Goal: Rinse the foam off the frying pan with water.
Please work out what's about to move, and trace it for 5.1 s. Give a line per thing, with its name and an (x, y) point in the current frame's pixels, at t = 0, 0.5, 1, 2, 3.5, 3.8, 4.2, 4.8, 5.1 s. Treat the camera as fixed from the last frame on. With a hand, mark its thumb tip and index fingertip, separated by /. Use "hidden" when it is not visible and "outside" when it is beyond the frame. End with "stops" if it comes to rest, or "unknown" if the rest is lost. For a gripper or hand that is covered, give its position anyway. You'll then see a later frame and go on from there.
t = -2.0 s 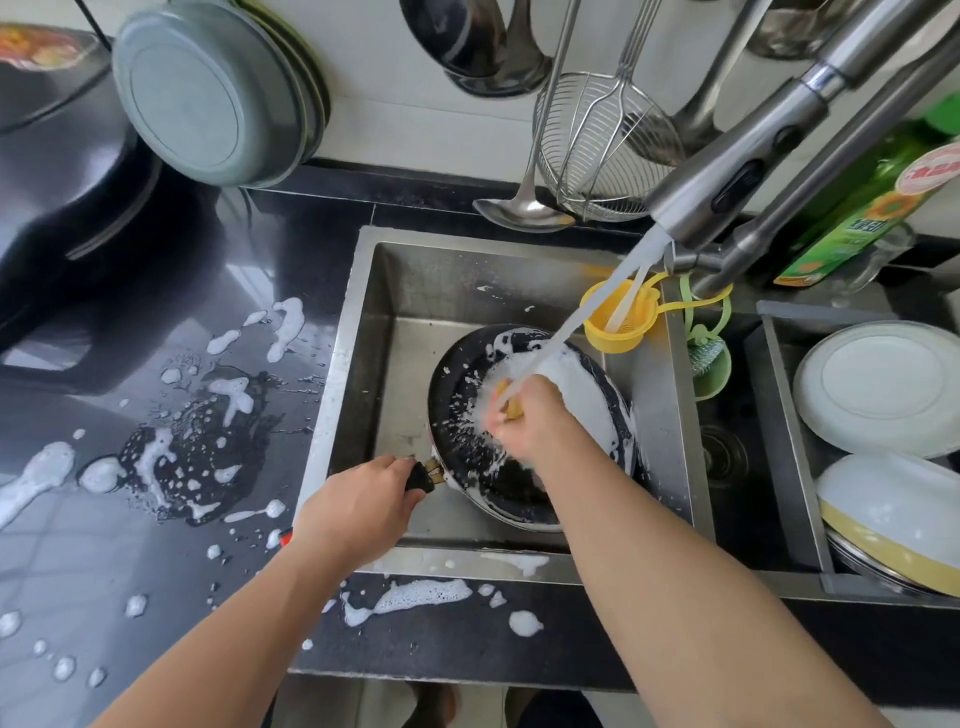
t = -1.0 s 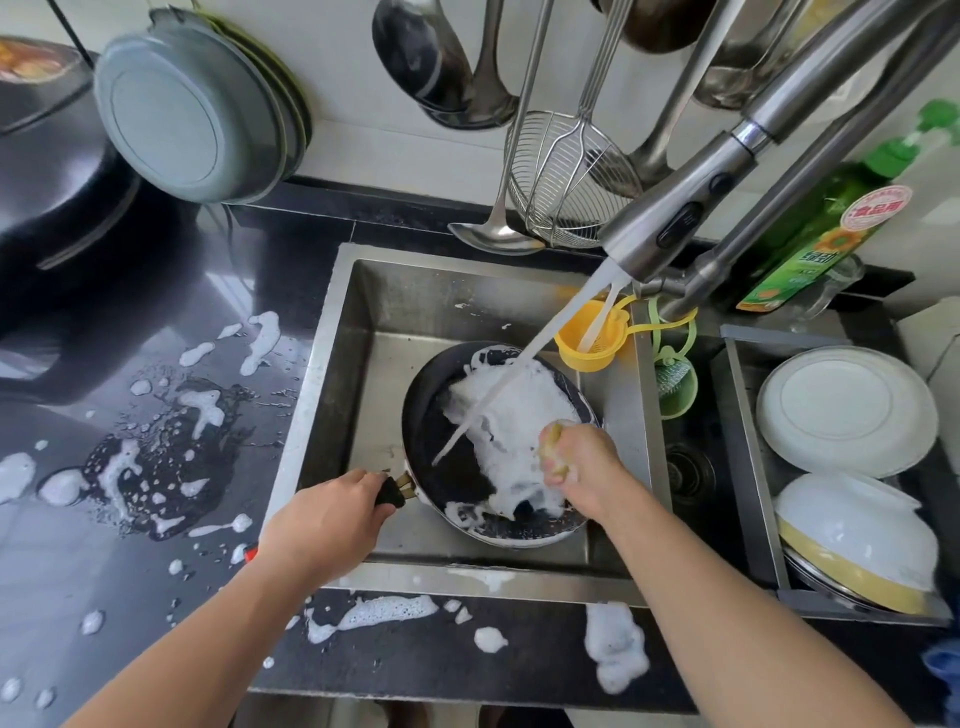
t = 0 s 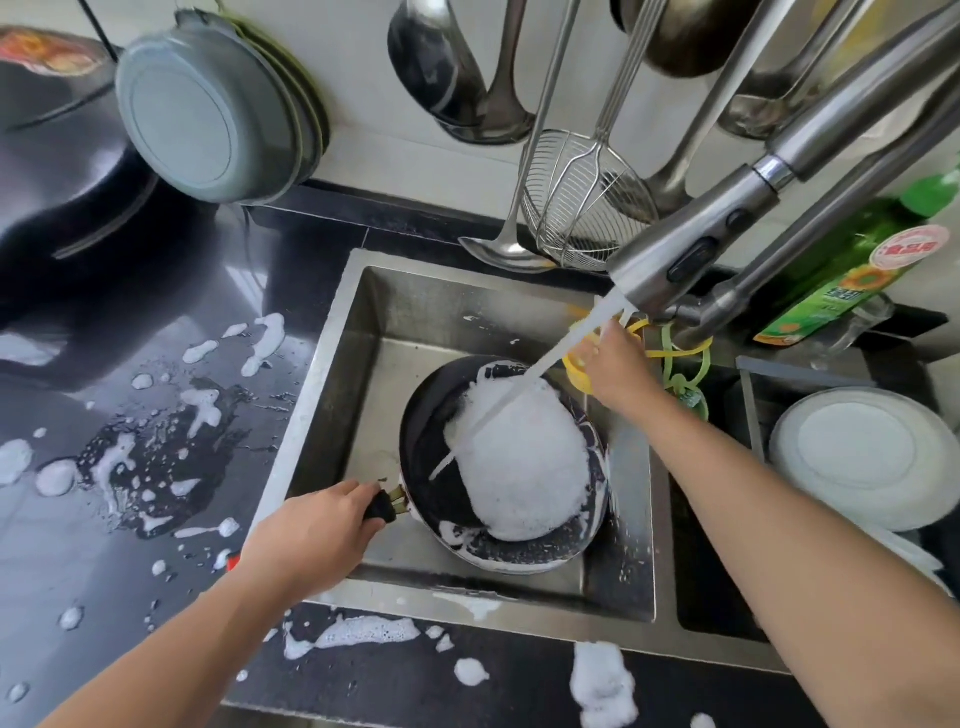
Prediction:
pull-out faucet spray head: (693, 240) (693, 240) (693, 240) (693, 240) (467, 421) (521, 473) (612, 491) (515, 489) (497, 475)
left hand: (385, 510)/(382, 495) (382, 508)/(381, 488) (385, 509)/(380, 495) (380, 516)/(371, 506) (363, 520)/(363, 489) (366, 522)/(368, 481) stops
right hand: (582, 340)/(595, 326) (578, 360)/(575, 365) (636, 325)/(638, 319) (658, 337)/(668, 278) (470, 388)/(482, 387) (521, 435)/(544, 446) (597, 448)/(624, 459) (513, 443)/(534, 456) (500, 428)/(519, 438)

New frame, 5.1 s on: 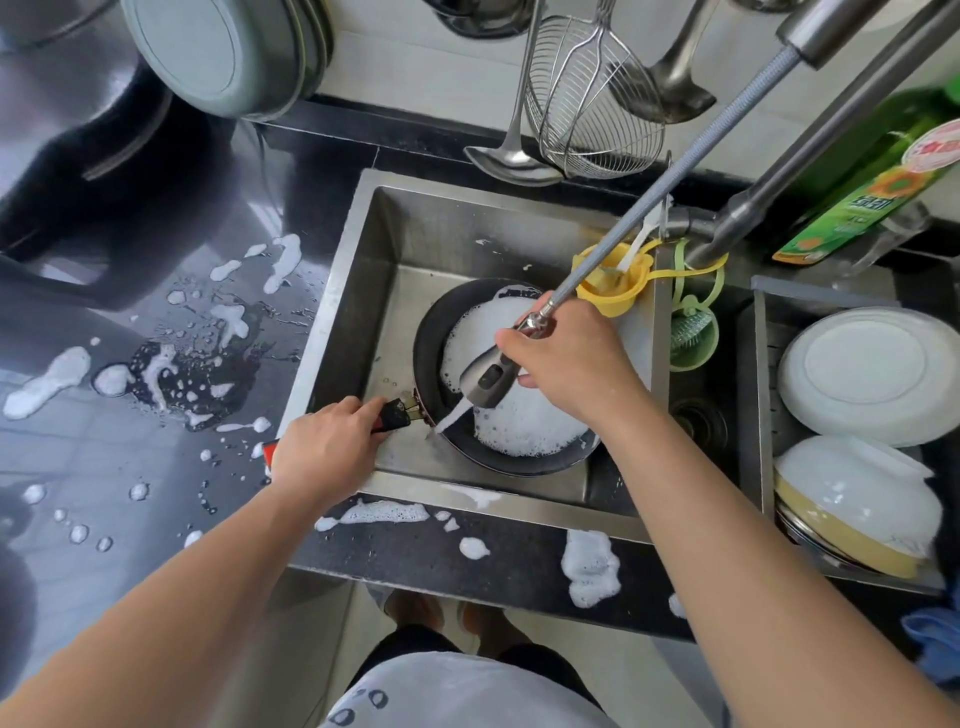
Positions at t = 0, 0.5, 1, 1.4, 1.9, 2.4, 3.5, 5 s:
red and black frying pan: (507, 378) (511, 379) (509, 380) (500, 394) (509, 392) (527, 393) (477, 358) (481, 366)
pull-out faucet spray head: (494, 374) (616, 402) (628, 340) (627, 396) (545, 274) (538, 367) (523, 361) (533, 302)
left hand: (383, 422)/(384, 392) (380, 421)/(385, 389) (374, 425)/(382, 398) (393, 480)/(379, 469) (404, 491)/(390, 488) (399, 482)/(392, 471) (295, 456)/(322, 438) (319, 472)/(343, 433)
right hand: (497, 330)/(517, 343) (610, 361)/(631, 373) (632, 312)/(648, 312) (627, 360)/(644, 374) (549, 262)/(558, 254) (541, 336)/(552, 338) (530, 340)/(542, 335) (554, 273)/(567, 277)

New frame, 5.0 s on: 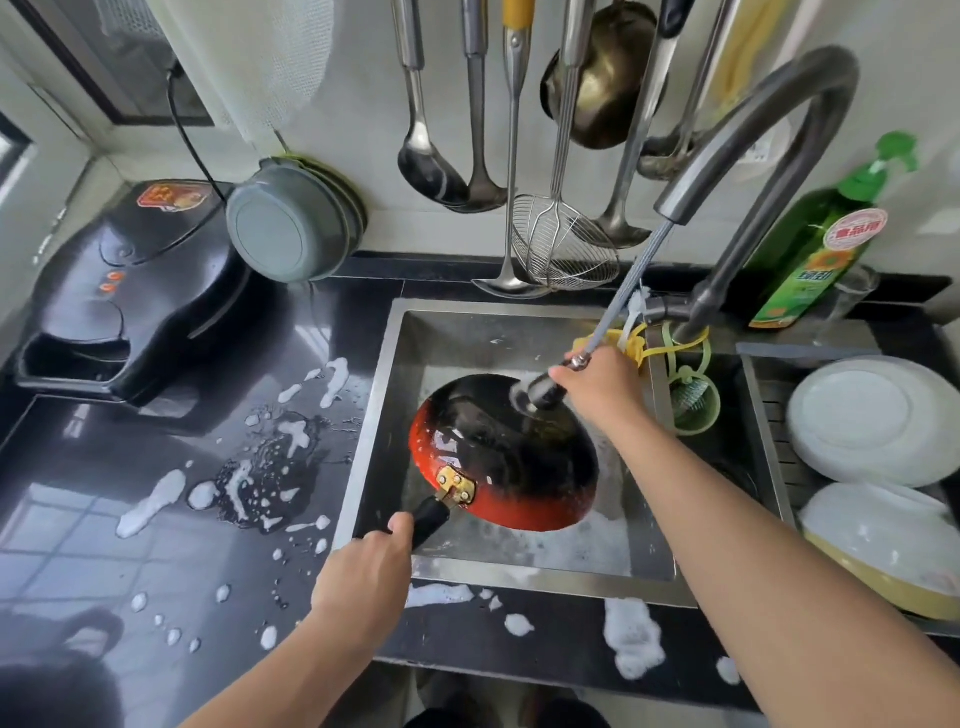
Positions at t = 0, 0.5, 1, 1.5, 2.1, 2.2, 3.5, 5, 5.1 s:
red and black frying pan: (504, 452) (503, 456) (504, 450) (510, 451) (508, 452) (509, 454) (495, 431) stops
pull-out faucet spray head: (540, 393) (499, 374) (526, 439) (501, 392) (558, 420) (529, 422) (602, 384) (548, 425) (536, 434)
left hand: (375, 560)/(393, 524) (380, 561)/(396, 520) (385, 556)/(397, 522) (390, 557)/(405, 523) (388, 567)/(403, 531) (388, 568)/(402, 529) (433, 606)/(431, 583) (397, 571)/(401, 565) (401, 579)/(403, 572)
right hand: (554, 368)/(566, 369) (506, 348)/(518, 345) (519, 405)/(537, 406) (503, 365)/(524, 367) (550, 390)/(576, 388) (519, 390)/(543, 385) (596, 359)/(615, 353) (543, 398)/(561, 395) (535, 407)/(548, 401)

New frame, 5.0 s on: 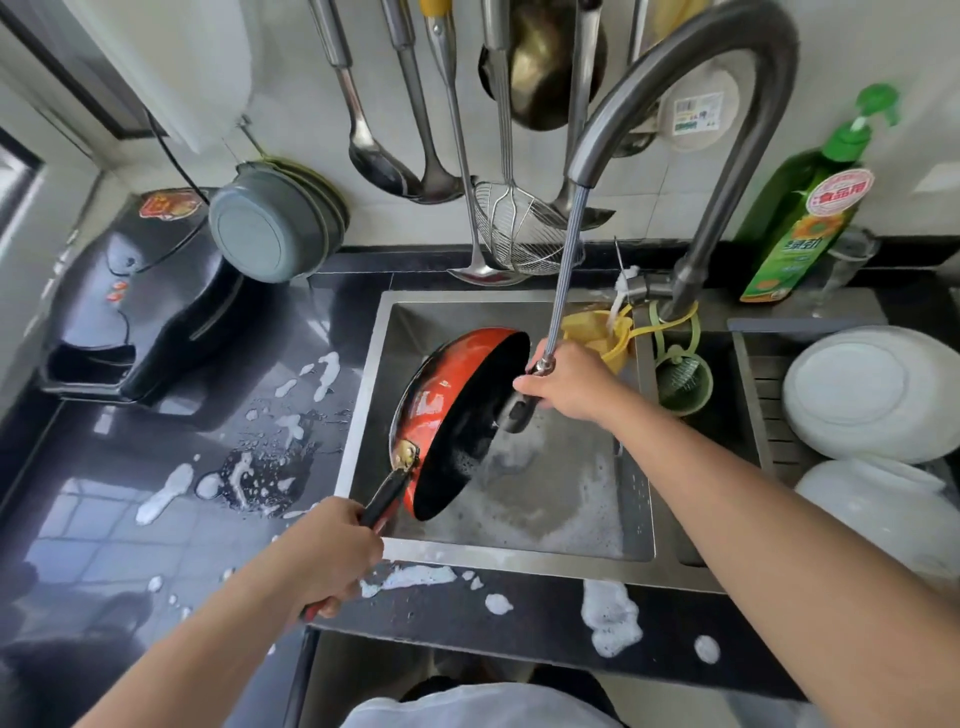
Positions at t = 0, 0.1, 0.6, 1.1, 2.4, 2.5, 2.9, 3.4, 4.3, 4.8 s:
red and black frying pan: (458, 420) (461, 422) (481, 420) (483, 414) (499, 463) (498, 458) (494, 450) (473, 453) (480, 447) (492, 465)
pull-out faucet spray head: (521, 410) (522, 426) (576, 388) (573, 431) (467, 367) (460, 357) (509, 334) (611, 440) (636, 369) (582, 361)
left hand: (365, 554)/(371, 548) (368, 561)/(371, 555) (413, 567)/(397, 553) (404, 578)/(410, 561) (315, 644)/(347, 562) (308, 642)/(344, 555) (295, 610)/(335, 536) (292, 625)/(324, 560) (303, 620)/(335, 545) (311, 622)/(344, 557)
right hand: (515, 384)/(533, 380) (505, 392)/(520, 386) (537, 352)/(547, 345) (516, 390)/(531, 389) (453, 336)/(466, 334) (455, 329)/(468, 326) (502, 315)/(516, 311) (572, 402)/(591, 404) (585, 340)/(599, 330) (521, 335)/(534, 328)

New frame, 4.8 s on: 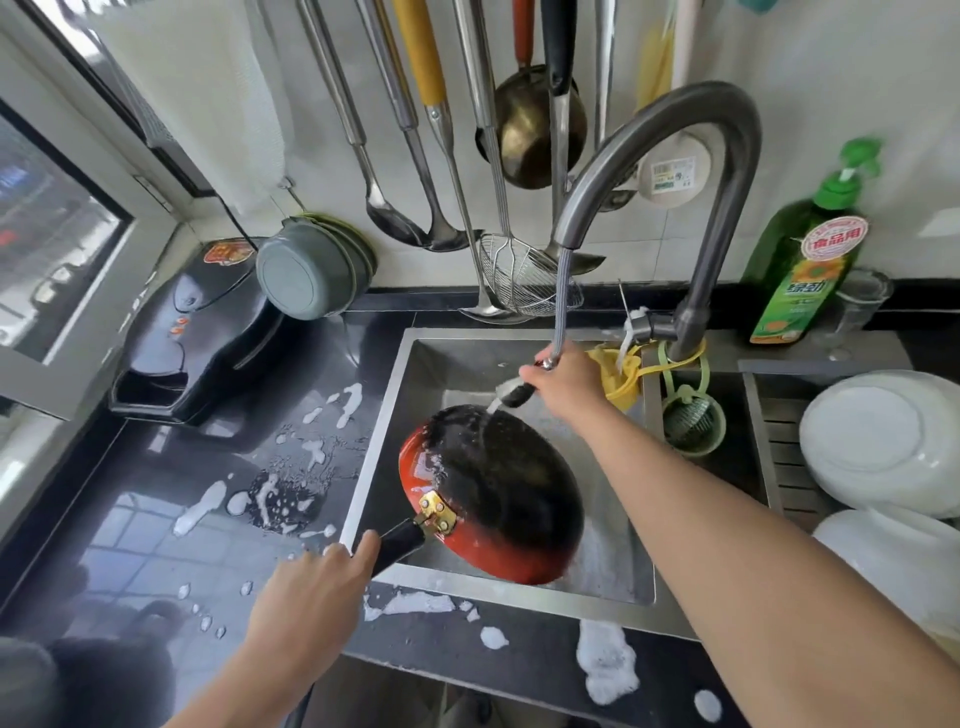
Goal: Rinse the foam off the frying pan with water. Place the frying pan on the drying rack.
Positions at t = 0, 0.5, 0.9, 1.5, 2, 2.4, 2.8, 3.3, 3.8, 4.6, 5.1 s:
red and black frying pan: (490, 494) (504, 455) (484, 456) (499, 450) (486, 440) (446, 454) (422, 445) (434, 500) (456, 462) (537, 545) (775, 536)
pull-out faucet spray head: (519, 392) (614, 407) (582, 385) (465, 375) (556, 440) (527, 303) stops
thin metal faucet lever: (622, 300) (622, 300) (622, 300) (622, 300) (622, 300) (622, 300) (647, 279) (638, 295) stops
left hand: (309, 632)/(345, 573) (355, 565)/(384, 538) (399, 611)/(403, 589) (422, 610)/(437, 583) (398, 593)/(413, 576) (348, 617)/(360, 602) (271, 621)/(299, 607) (232, 606)/(275, 552) (171, 482)/(215, 423) (286, 440)/(285, 507) (477, 463)/(477, 468)
right hand: (520, 370)/(534, 364) (607, 378)/(618, 366) (580, 367)/(592, 362) (485, 366)/(491, 361) (559, 413)/(568, 412) (604, 370)/(589, 352) (636, 336)/(635, 312) (594, 432)/(583, 443) (279, 486)/(283, 462) (514, 363)/(494, 358) (830, 289)/(871, 256)

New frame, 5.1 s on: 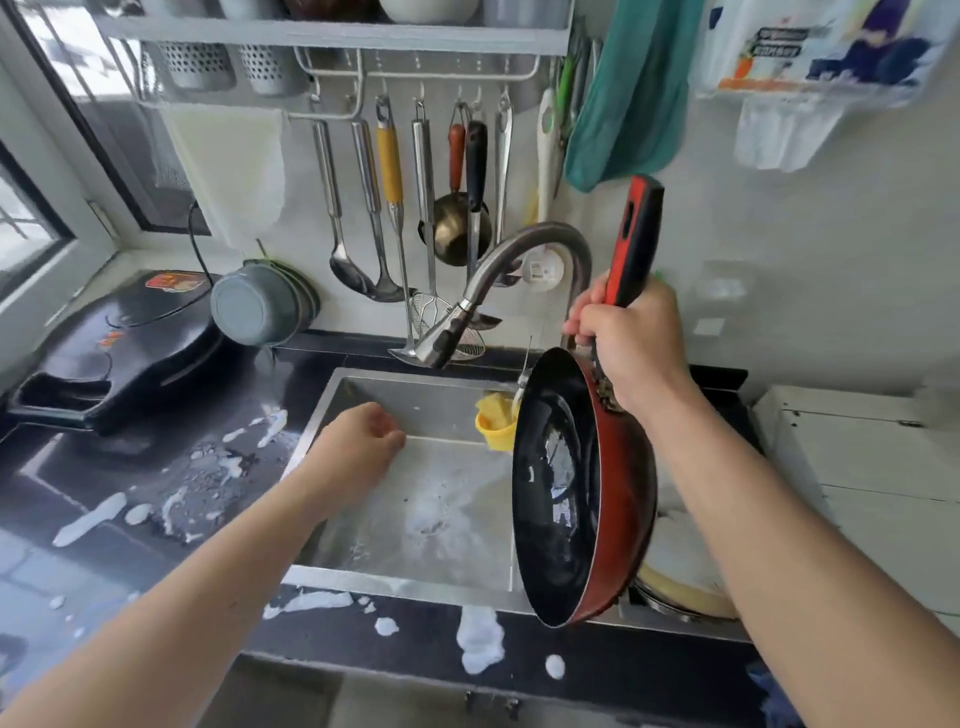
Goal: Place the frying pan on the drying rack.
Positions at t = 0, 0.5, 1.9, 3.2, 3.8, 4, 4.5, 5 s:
red and black frying pan: (582, 486) (549, 469) (506, 461) (539, 469) (487, 441) (487, 441) (542, 429) (599, 323)
left hand: (395, 434)/(395, 439) (389, 438)/(391, 442) (355, 461)/(358, 458) (391, 473)/(394, 473) (310, 547)/(366, 488) (347, 530)/(372, 499) (448, 467)/(461, 454) (553, 355)/(549, 348)
right hand: (586, 323)/(592, 305) (545, 337)/(546, 337) (539, 355)/(539, 354) (588, 365)/(617, 344) (440, 543)/(431, 492) (507, 446)/(504, 440) (593, 298)/(602, 308) (667, 78)/(678, 131)

